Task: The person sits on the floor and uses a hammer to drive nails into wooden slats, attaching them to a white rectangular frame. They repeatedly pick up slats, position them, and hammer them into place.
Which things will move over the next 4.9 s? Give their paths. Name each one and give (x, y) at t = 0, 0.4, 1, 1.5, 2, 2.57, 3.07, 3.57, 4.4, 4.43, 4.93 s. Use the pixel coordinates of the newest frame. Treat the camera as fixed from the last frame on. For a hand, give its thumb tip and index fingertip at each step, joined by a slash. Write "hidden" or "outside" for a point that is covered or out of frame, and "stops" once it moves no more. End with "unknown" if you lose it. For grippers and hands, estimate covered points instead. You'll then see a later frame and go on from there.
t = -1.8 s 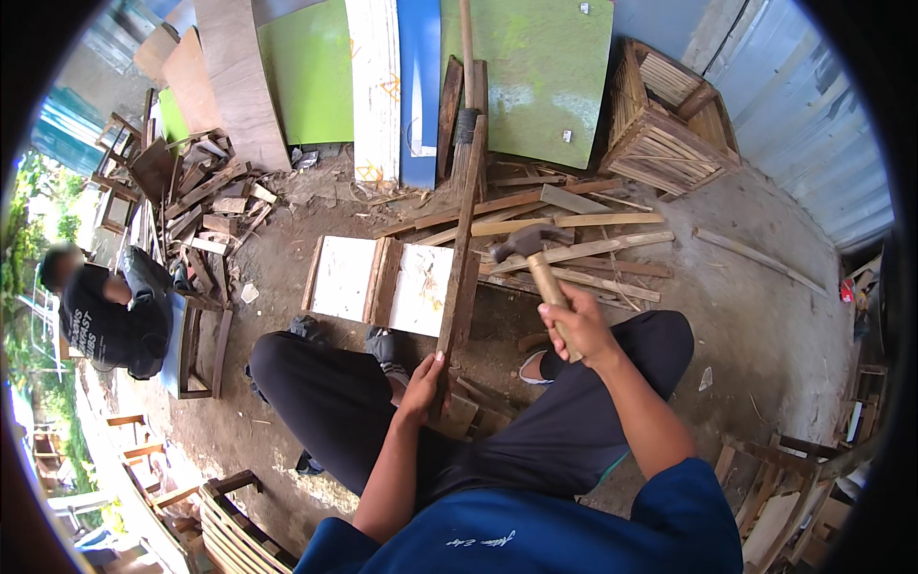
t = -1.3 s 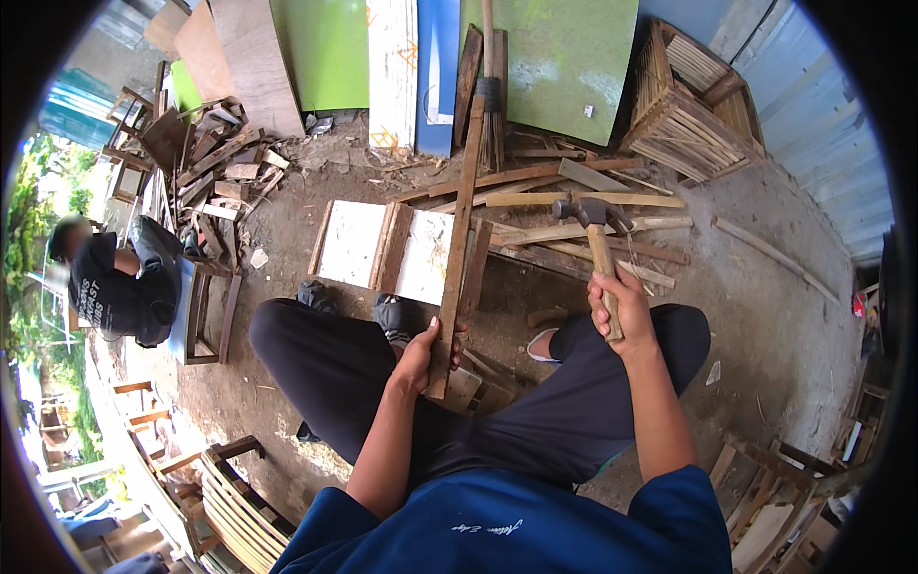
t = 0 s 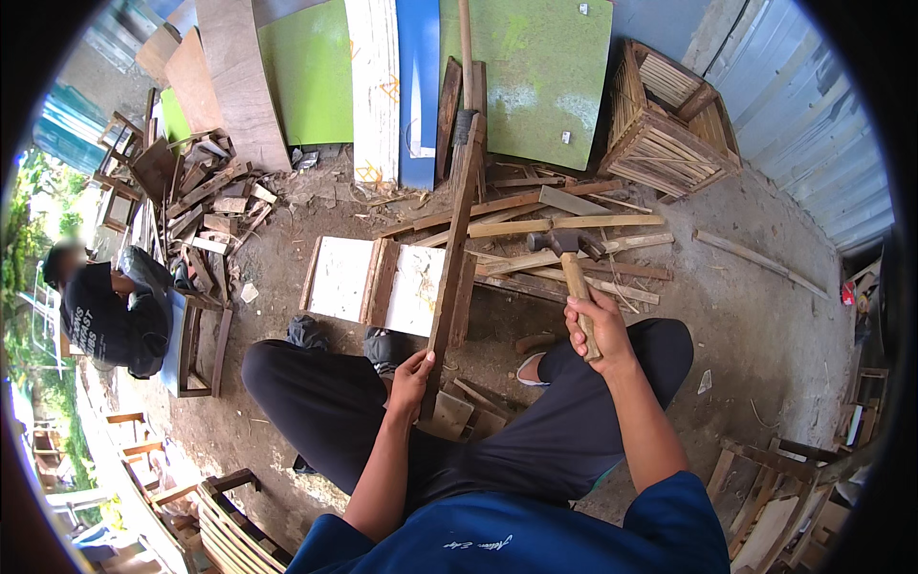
claw hammer with wooden handle: (574, 280) (572, 279) (573, 280) (584, 273) (582, 276) (575, 270) (585, 274) (572, 270) (504, 359) (504, 358) (515, 353)
long dark brown wooden slat: (455, 251) (446, 240) (430, 249) (428, 287) (450, 242) (446, 236) (357, 197) (386, 81) (410, 326) (409, 326) (400, 332)
left hand: (431, 353)/(436, 349) (433, 347)/(437, 350) (416, 342)/(433, 353) (385, 363)/(385, 373) (431, 326)/(415, 310) (450, 299)/(442, 303) (412, 233)/(410, 233) (346, 184)/(321, 163) (343, 396)/(336, 372) (342, 398)/(334, 373) (330, 396)/(323, 367)
right hand: (571, 299)/(568, 296) (570, 299)/(568, 298) (569, 300)/(568, 298) (581, 290)/(578, 289) (580, 292)/(578, 293) (577, 291)/(577, 294) (583, 295)/(583, 293) (572, 299)/(563, 279) (532, 382)/(493, 356) (534, 381)/(494, 356) (552, 376)/(508, 350)

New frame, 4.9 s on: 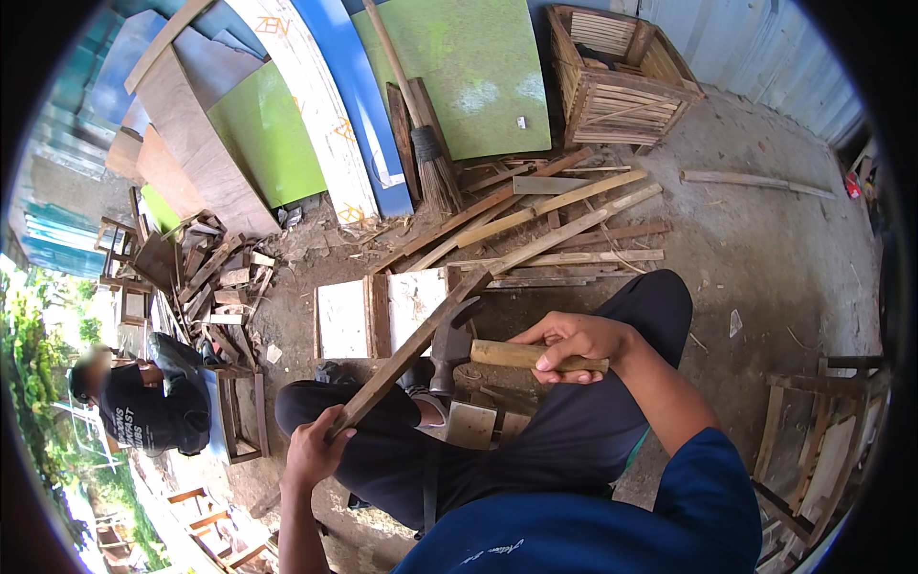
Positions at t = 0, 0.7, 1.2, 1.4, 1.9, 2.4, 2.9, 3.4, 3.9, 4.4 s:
claw hammer with wooden handle: (506, 354) (514, 300) (519, 305) (515, 303) (504, 296) (489, 289) (575, 225) (608, 230) (628, 231) (621, 229)
long dark brown wooden slat: (403, 359) (405, 334) (417, 339) (415, 342) (415, 331) (442, 354) (415, 335) (402, 354) (363, 291) (414, 288)
left hand: (353, 432)/(341, 408) (349, 435)/(342, 446) (355, 427)/(339, 436) (356, 424)/(341, 432) (357, 412)/(342, 425) (426, 398)/(416, 416) (399, 384)/(405, 418) (389, 385)/(404, 414) (360, 345)/(370, 363) (411, 340)/(399, 338)
right hand: (546, 368)/(502, 352) (541, 330)/(513, 310) (533, 327)/(516, 314) (530, 326)/(514, 316) (515, 321)/(505, 316) (494, 315)/(497, 263) (587, 240)/(564, 224) (608, 256)/(596, 231) (622, 250)/(618, 237) (618, 247)/(615, 238)

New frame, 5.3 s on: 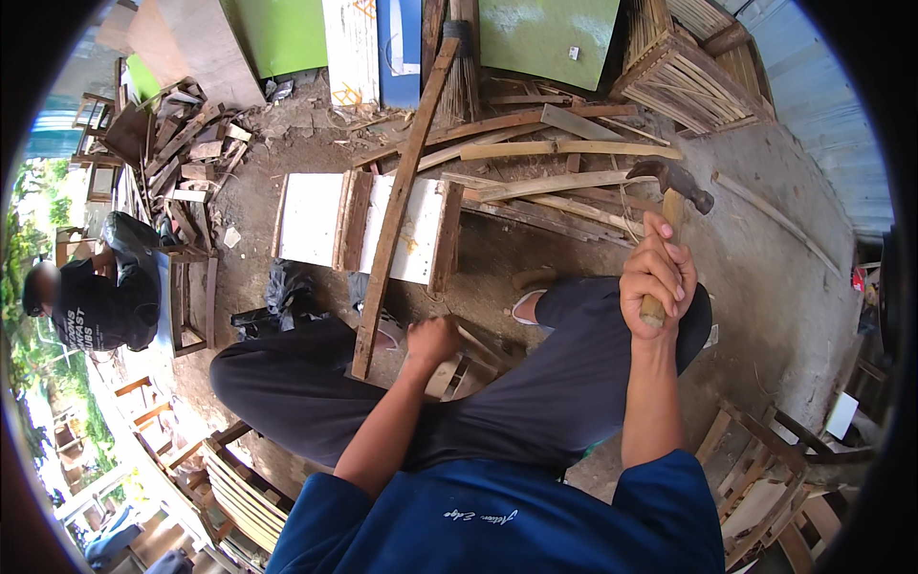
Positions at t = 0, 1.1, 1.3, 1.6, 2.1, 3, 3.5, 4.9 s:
claw hammer with wooden handle: (671, 218) (662, 222) (656, 219) (657, 216) (667, 217) (677, 248) (668, 221) (727, 219)
long dark brown wooden slat: (396, 208) (396, 208) (396, 208) (396, 208) (396, 208) (416, 170) (317, 153) (302, 174)
left hand: (448, 333)/(445, 328) (439, 322)/(422, 322) (444, 317)/(427, 320) (450, 306)/(434, 312) (527, 244)/(523, 245) (401, 309)/(369, 286) (294, 248)/(282, 250) (546, 266)/(546, 244)
right hand: (671, 241)/(673, 233) (655, 248)/(652, 240) (650, 245)/(649, 237) (648, 242)/(647, 234) (651, 236)/(651, 228) (675, 256)/(674, 252) (658, 228)/(656, 224) (729, 203)/(728, 212)

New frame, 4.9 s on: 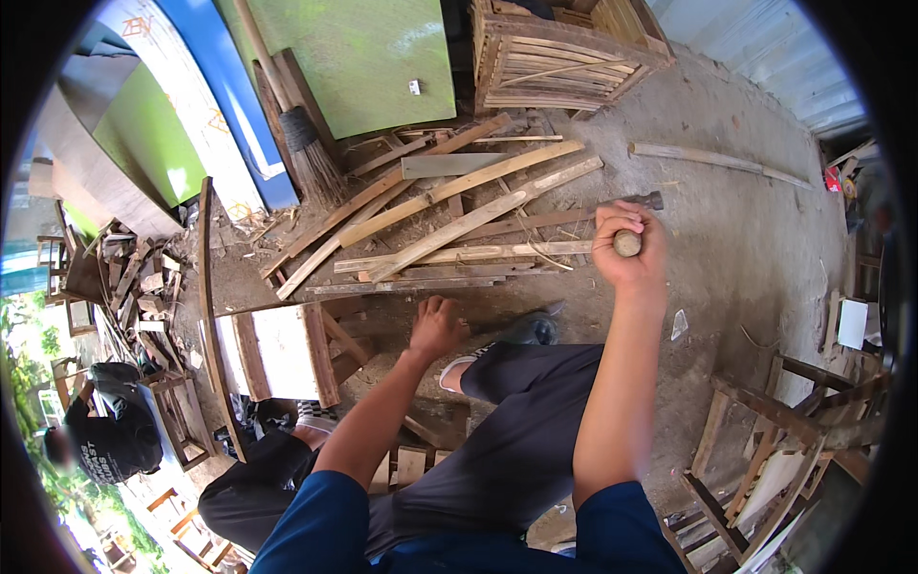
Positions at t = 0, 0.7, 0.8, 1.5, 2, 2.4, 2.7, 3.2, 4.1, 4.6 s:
claw hammer with wooden handle: (628, 222) (638, 216) (637, 216) (628, 217) (629, 212) (635, 212) (657, 190) (711, 183) (416, 336) (399, 351)
pale wooden slat: (466, 254) (466, 254) (466, 254) (462, 257) (463, 281) (461, 284) (453, 240) (372, 290) (340, 336) (354, 320)
short weathered grey slat: (402, 287) (410, 301) (410, 301) (426, 305) stops
left hand: (459, 324)/(454, 301) (422, 322)/(420, 296) (421, 323)/(421, 297) (432, 280)/(425, 251) (427, 287)/(426, 271) (430, 286)/(430, 273) (439, 254)/(435, 237) (348, 336)/(328, 312) (336, 364)/(323, 344) (343, 355)/(332, 329)
right hand: (625, 201)/(629, 213) (631, 190)/(643, 208) (630, 189)/(642, 207) (622, 190)/(636, 208) (625, 187)/(632, 200) (631, 186)/(640, 202) (666, 167)/(672, 186) (709, 180)/(710, 170) (412, 363)/(410, 330) (408, 371)/(392, 329)

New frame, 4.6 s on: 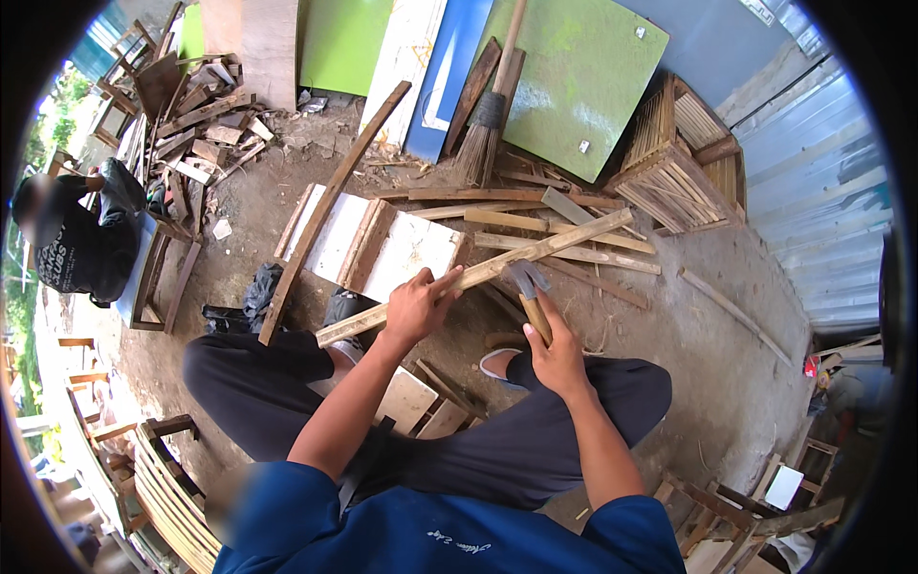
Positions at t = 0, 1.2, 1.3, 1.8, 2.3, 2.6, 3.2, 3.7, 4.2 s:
claw hammer with wooden handle: (535, 309) (526, 302) (525, 298) (527, 292) (518, 291) (533, 295) (532, 284) (527, 282) (503, 278)
pale wooden slat: (478, 274) (478, 277) (480, 275) (479, 273) (467, 282) (479, 273) (464, 267) stops
left hand: (456, 295)/(461, 269) (459, 295)/(460, 271) (459, 294)/(459, 270) (461, 292)/(459, 269) (460, 293)/(460, 269) (461, 294)/(459, 268) (447, 294)/(444, 267) (447, 285)/(438, 265) (456, 284)/(458, 250)
right hand: (532, 327)/(539, 290) (524, 314)/(532, 281) (526, 313)/(532, 281) (524, 308)/(532, 276) (520, 306)/(529, 274) (529, 308)/(535, 285) (531, 298)/(539, 273) (524, 299)/(533, 274) (505, 291)/(509, 261)

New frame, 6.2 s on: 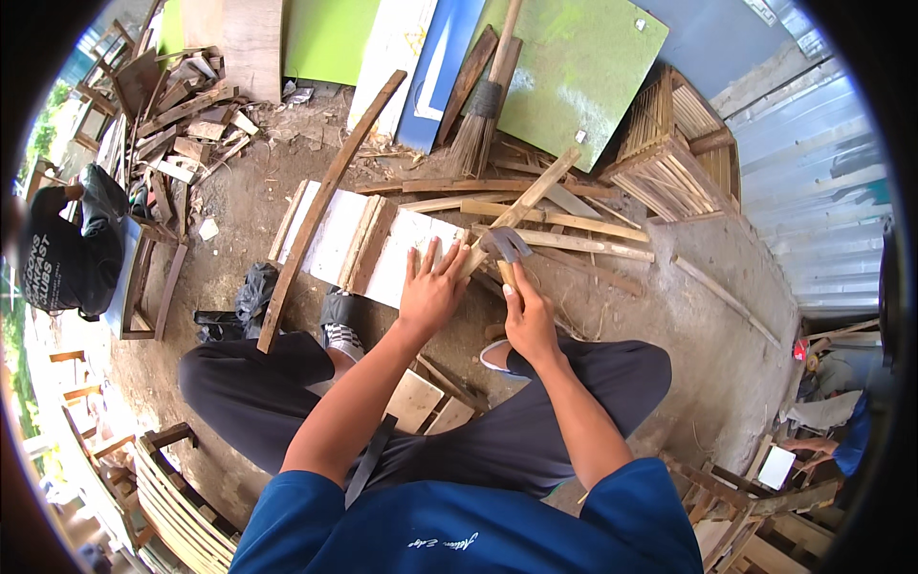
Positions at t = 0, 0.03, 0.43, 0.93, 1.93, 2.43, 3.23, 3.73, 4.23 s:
claw hammer with wooden handle: (508, 273) (509, 270) (509, 269) (500, 275) (543, 261) (513, 290) (519, 276) stops
left hand: (463, 280)/(463, 247) (463, 280)/(463, 247) (463, 276)/(462, 240) (463, 284)/(462, 248) (436, 279)/(443, 252) (447, 278)/(447, 249) stops
right hand: (509, 284)/(514, 253) (512, 285)/(517, 254) (510, 284)/(516, 255) (503, 290)/(507, 260) (540, 277)/(548, 248) (516, 305)/(518, 277) (514, 296)/(519, 262) stops

